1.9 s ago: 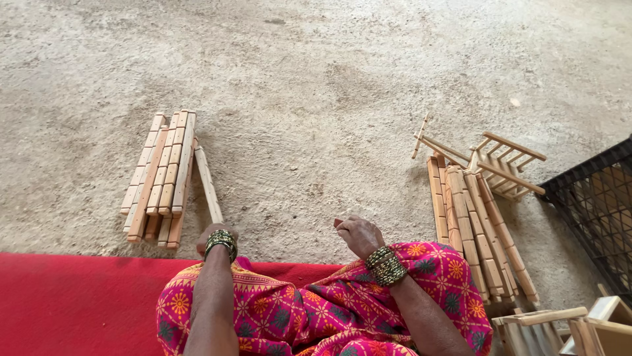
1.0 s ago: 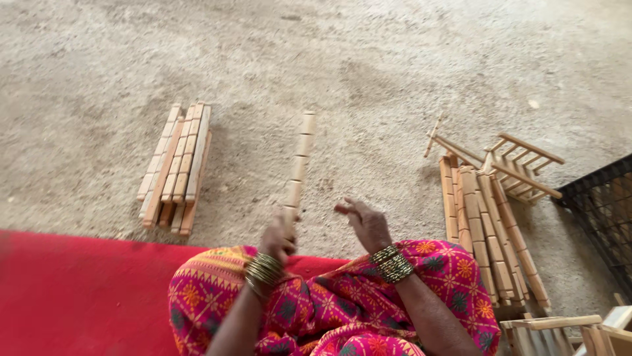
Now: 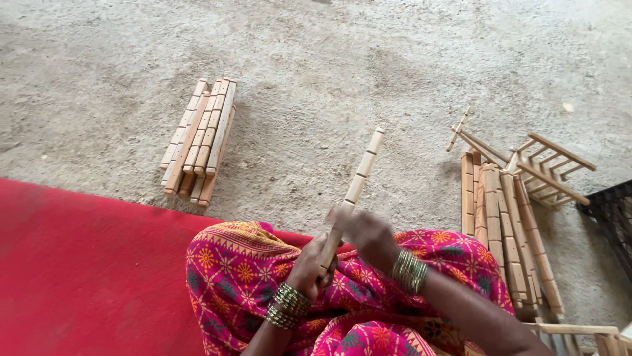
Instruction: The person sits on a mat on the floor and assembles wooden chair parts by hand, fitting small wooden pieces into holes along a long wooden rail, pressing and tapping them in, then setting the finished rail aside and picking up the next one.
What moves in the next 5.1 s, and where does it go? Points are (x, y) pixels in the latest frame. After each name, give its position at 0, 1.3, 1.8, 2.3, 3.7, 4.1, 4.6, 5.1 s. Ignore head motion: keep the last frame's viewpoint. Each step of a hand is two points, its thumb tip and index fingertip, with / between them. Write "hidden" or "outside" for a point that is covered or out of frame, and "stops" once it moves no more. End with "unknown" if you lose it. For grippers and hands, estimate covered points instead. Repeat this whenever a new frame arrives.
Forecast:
grooved wooden rail: (352, 200) (357, 200) (344, 198) (346, 198) (365, 214) (339, 207) (359, 215) (345, 202)
small reddish-brown sandpaper piece: hidden hidden (453, 168) hidden (413, 136) (408, 139) (403, 142) (347, 169)
left hand: (322, 233)/(336, 245) (330, 251)/(310, 220) (319, 260)/(299, 229) (323, 259)/(302, 231) (332, 273)/(319, 240) (323, 243)/(329, 246) (326, 249)/(346, 259) (334, 209)/(347, 220)
right hand: (350, 226)/(342, 216) (334, 252)/(327, 239) (465, 181)/(464, 167) unknown

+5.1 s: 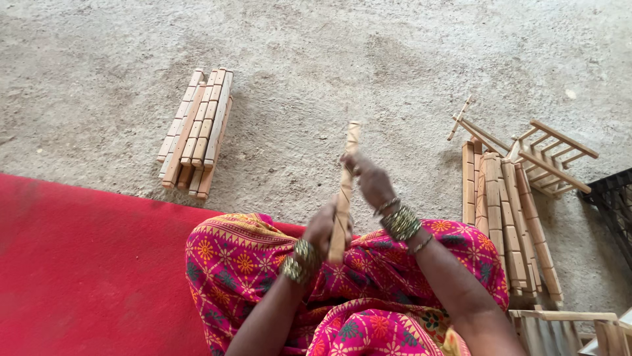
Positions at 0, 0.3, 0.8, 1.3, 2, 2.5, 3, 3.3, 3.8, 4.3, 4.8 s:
grooved wooden rail: (345, 193) (329, 175) (346, 182) (360, 204) (347, 170) (327, 161) (345, 169) (324, 164) (368, 187) (366, 203) (356, 209)
small reddish-brown sandpaper piece: (347, 159) (347, 163) (347, 169) (402, 136) (353, 162) (335, 180) (351, 152) (332, 189) (386, 141) (419, 137) (402, 145)
left hand: (334, 200)/(347, 210) (322, 175)/(337, 184) (331, 187)/(346, 199) (348, 203)/(355, 219) (337, 179)/(348, 186) (325, 171)/(336, 179) (340, 179)/(350, 190) (324, 173)/(334, 184) (362, 194)/(367, 204) (353, 211)/(354, 230) (346, 214)/(350, 227)
right hand: (359, 158)/(345, 153) (340, 212)/(325, 202) (355, 170)/(350, 163) (409, 138)/(401, 129) (360, 170)/(355, 164) (344, 189)/(344, 187) (351, 168)/(351, 171) (342, 201)/(340, 195) (386, 145)/(380, 147) (422, 143)/(420, 135) (413, 144)/(406, 138)

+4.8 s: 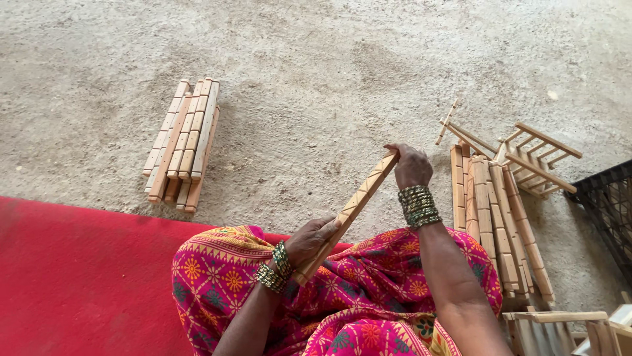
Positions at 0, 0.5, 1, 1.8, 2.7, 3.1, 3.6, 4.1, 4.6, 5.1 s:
grooved wooden rail: (348, 216) (345, 217) (323, 201) (326, 187) (321, 197) (308, 190) (343, 207) (321, 196) (315, 194) (335, 204)
small reddish-brown sandpaper piece: (392, 149) (388, 146) (319, 192) (321, 184) (312, 199) (335, 175) (366, 144) (327, 182) (309, 200) (350, 163)
left hand: (338, 222)/(343, 234) (342, 228)/(345, 237) (328, 210)/(330, 214) (317, 189)/(328, 202) (309, 200)/(323, 213) (296, 194)/(314, 208) (330, 211)/(338, 225) (312, 202)/(323, 210) (303, 197)/(320, 212) (326, 210)/(335, 216)
right hand: (402, 148)/(396, 143) (395, 148)/(391, 136) (328, 192)/(321, 188) (332, 204)/(323, 189) (324, 206)/(315, 199) (316, 218)/(310, 213) (368, 154)/(364, 155) (337, 185)/(334, 181) (327, 204)/(316, 199) (358, 168)/(353, 163)

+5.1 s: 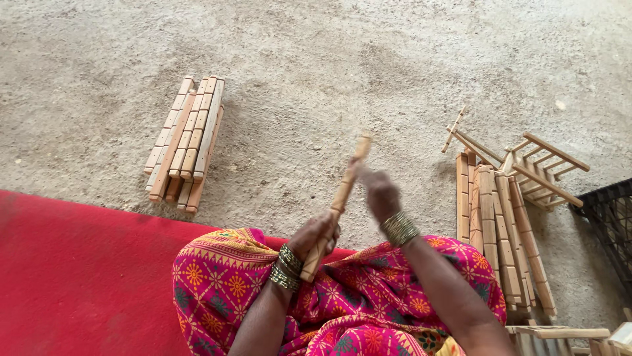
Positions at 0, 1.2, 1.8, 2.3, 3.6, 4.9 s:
grooved wooden rail: (337, 208) (350, 226) (320, 203) (350, 223) (358, 226) (361, 219)
small reddish-brown sandpaper piece: (354, 166) (391, 152) (395, 156) (398, 159) (397, 165) (406, 139)
left hand: (328, 213)/(336, 220) (341, 220)/(348, 236) (311, 203)/(326, 209) (344, 229)/(349, 232) (354, 237)/(355, 236) (360, 249)/(356, 235)
right hand: (361, 172)/(357, 167) (385, 156)/(387, 154) (329, 211)/(328, 210) (403, 161)/(400, 148) (398, 171)/(395, 158) (414, 156)/(416, 141)

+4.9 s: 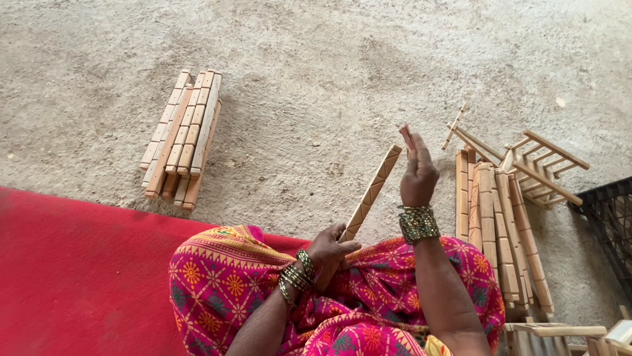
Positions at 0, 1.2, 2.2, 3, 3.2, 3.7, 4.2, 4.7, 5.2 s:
grooved wooden rail: (359, 216) (354, 203) (362, 215) (350, 200) (337, 198) (317, 187) (296, 181) (304, 189) (300, 183)
small reddish-brown sandpaper piece: (406, 135) hidden hidden (374, 141) (347, 159) (322, 192) (294, 228) (308, 205) (321, 184)
left hand: (359, 245)/(354, 232) (354, 237)/(345, 222) (356, 242)/(351, 223) (346, 222)/(345, 207) (334, 210)/(334, 202) (310, 188)/(321, 193) (288, 182)/(301, 188) (297, 190)/(309, 197) (297, 188)/(303, 188)
right hand: (414, 153)/(415, 138) (338, 203)/(338, 202) (379, 151)/(381, 152) (381, 149)/(372, 139) (354, 169)/(347, 163) (328, 200)/(320, 195) (313, 244)/(304, 239) (314, 236)/(305, 230) (312, 229)/(304, 225)

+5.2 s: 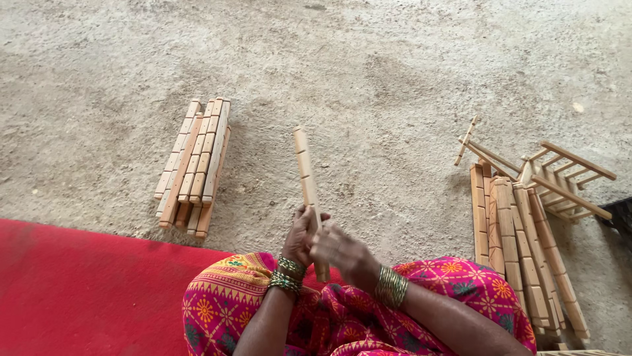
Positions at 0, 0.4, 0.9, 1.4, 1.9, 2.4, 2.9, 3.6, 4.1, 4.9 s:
grooved wooden rail: (311, 203) (341, 215) (325, 211) (345, 223) (352, 228) (367, 222) (364, 212) (371, 216) (371, 226) (380, 209)
small reddish-brown sandpaper piece: (332, 204) (341, 188) (345, 188) (349, 188) (362, 183) (375, 178) (387, 173) (407, 161) (411, 155) (465, 140)
left hand: (308, 208)/(314, 207) (315, 215)/(339, 215) (294, 207)/(328, 218) (346, 239)/(347, 224) (345, 251)/(344, 238) (348, 254)/(348, 234) (351, 241)/(351, 231) (358, 244)/(353, 241) (360, 242)/(366, 247) (343, 234)/(350, 253)
right hand: (325, 251)/(316, 246) (349, 205)/(342, 200) (331, 235)/(327, 230) (359, 195)/(355, 193) (366, 193)/(366, 197) (421, 172)/(414, 166) (407, 189)/(400, 172) (423, 176)/(418, 163) (425, 167)/(420, 158) (468, 157)/(467, 146)

